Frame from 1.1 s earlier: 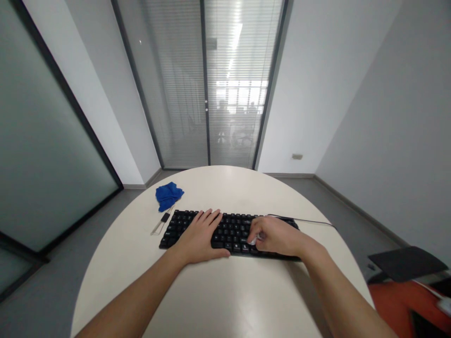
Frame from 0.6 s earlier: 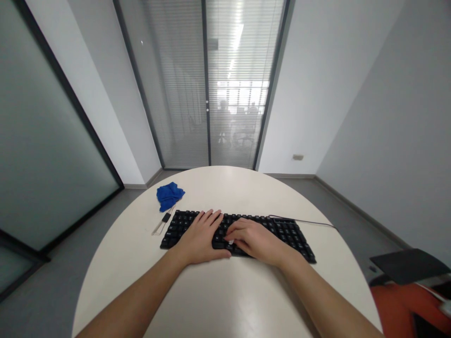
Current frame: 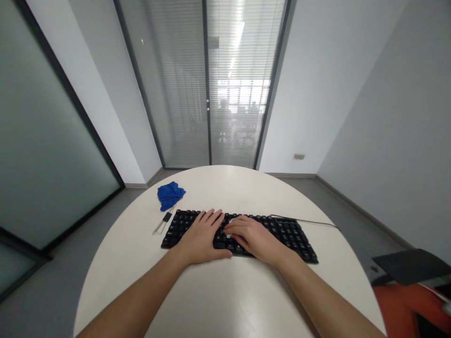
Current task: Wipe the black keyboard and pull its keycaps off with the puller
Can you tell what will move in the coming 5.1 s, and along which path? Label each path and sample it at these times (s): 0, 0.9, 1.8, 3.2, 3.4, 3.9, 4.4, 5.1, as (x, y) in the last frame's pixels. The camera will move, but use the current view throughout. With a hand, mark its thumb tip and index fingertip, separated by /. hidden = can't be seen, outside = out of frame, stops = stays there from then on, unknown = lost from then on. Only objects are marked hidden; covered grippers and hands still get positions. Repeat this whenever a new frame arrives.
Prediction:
crumpled white wipe: (229, 235) (235, 227) (237, 220) (237, 236) (243, 242) (237, 246) (242, 234) (243, 235)
right hand: (234, 234)/(224, 236) (241, 228)/(230, 228) (247, 224)/(232, 220) (244, 237)/(229, 235) (247, 242)/(232, 241) (239, 249)/(226, 246) (246, 238)/(233, 233) (248, 236)/(236, 233)

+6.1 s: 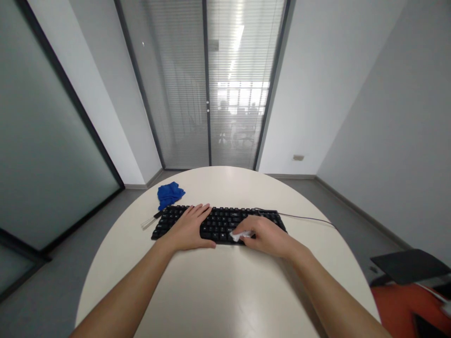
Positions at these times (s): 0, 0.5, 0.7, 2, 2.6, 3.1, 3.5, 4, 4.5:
crumpled white wipe: (240, 236) (250, 212) (248, 212) (250, 211) (252, 214) (253, 216) (256, 221) (258, 217) (259, 213)
right hand: (245, 238)/(232, 236) (249, 212)/(244, 208) (247, 212)/(242, 209) (253, 211)/(246, 209) (255, 215)/(248, 213) (257, 218)/(250, 214) (260, 225)/(250, 223) (260, 219)/(252, 216) (261, 214)/(253, 212)

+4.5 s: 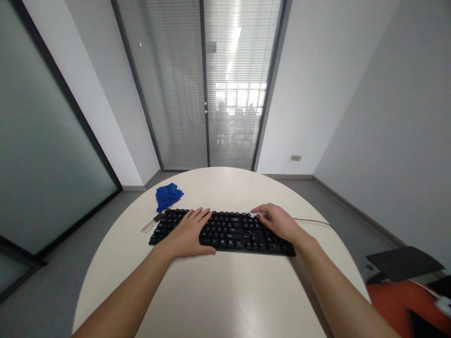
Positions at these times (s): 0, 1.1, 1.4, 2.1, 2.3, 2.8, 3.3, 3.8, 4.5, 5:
crumpled white wipe: (257, 214) (258, 219) (258, 219) (259, 221) (259, 222) (259, 225) (253, 210) (253, 215) (253, 219) (252, 227)
right hand: (259, 215)/(252, 212) (263, 221)/(253, 217) (263, 221)/(253, 217) (262, 225)/(253, 221) (262, 225)/(254, 223) (264, 230)/(255, 227) (260, 213)/(251, 210) (260, 216)/(250, 213) (261, 220)/(250, 218) (260, 227)/(247, 225)

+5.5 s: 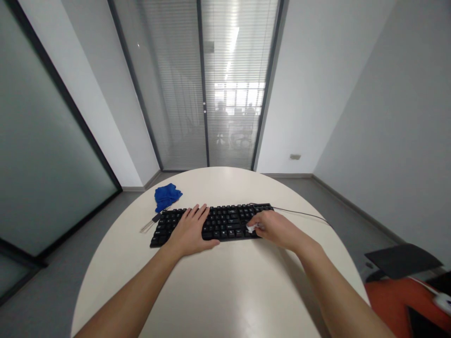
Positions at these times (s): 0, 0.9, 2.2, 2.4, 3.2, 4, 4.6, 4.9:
crumpled white wipe: (252, 228) (249, 233) (261, 207) (255, 209) (258, 215) (265, 228) (262, 209) (263, 212)
right hand: (261, 229)/(248, 226) (256, 234)/(244, 235) (267, 210)/(258, 205) (263, 210)/(254, 206) (266, 217)/(256, 213) (272, 228)/(262, 226) (267, 210)/(261, 207) (270, 214)/(262, 210)

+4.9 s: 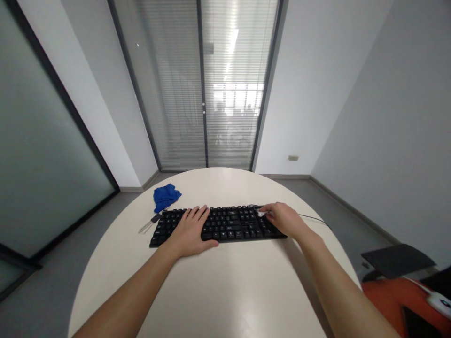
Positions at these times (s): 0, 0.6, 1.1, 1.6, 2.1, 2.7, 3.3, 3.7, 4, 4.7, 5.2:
crumpled white wipe: (261, 213) (266, 222) (269, 227) (270, 212) (273, 224) (261, 207) (267, 217) (273, 225) (274, 213) (268, 208) (273, 218)
right hand: (269, 215)/(260, 211) (273, 224)/(265, 222) (275, 229)/(268, 228) (273, 216)/(265, 214) (278, 225)/(271, 224) (268, 208)/(259, 204) (275, 218)/(264, 215) (280, 226)/(269, 226) (278, 215)/(270, 214) (275, 210)/(266, 206) (282, 220)/(271, 217)

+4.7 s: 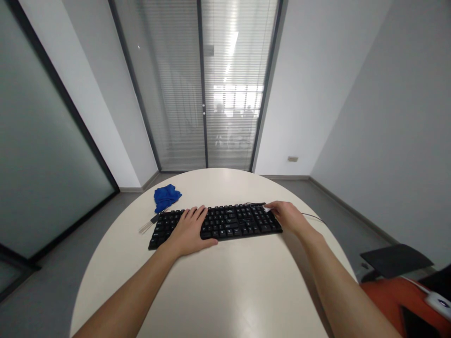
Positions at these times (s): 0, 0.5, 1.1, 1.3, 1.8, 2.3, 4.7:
crumpled white wipe: (267, 208) (272, 218) (279, 227) (278, 226) (254, 211) (262, 225) (271, 192)
right hand: (274, 210)/(265, 206) (281, 220)/(270, 217) (287, 229)/(277, 228) (284, 225)/(276, 223) (263, 213)/(252, 208) (268, 228)/(259, 226) (272, 186)/(277, 181)

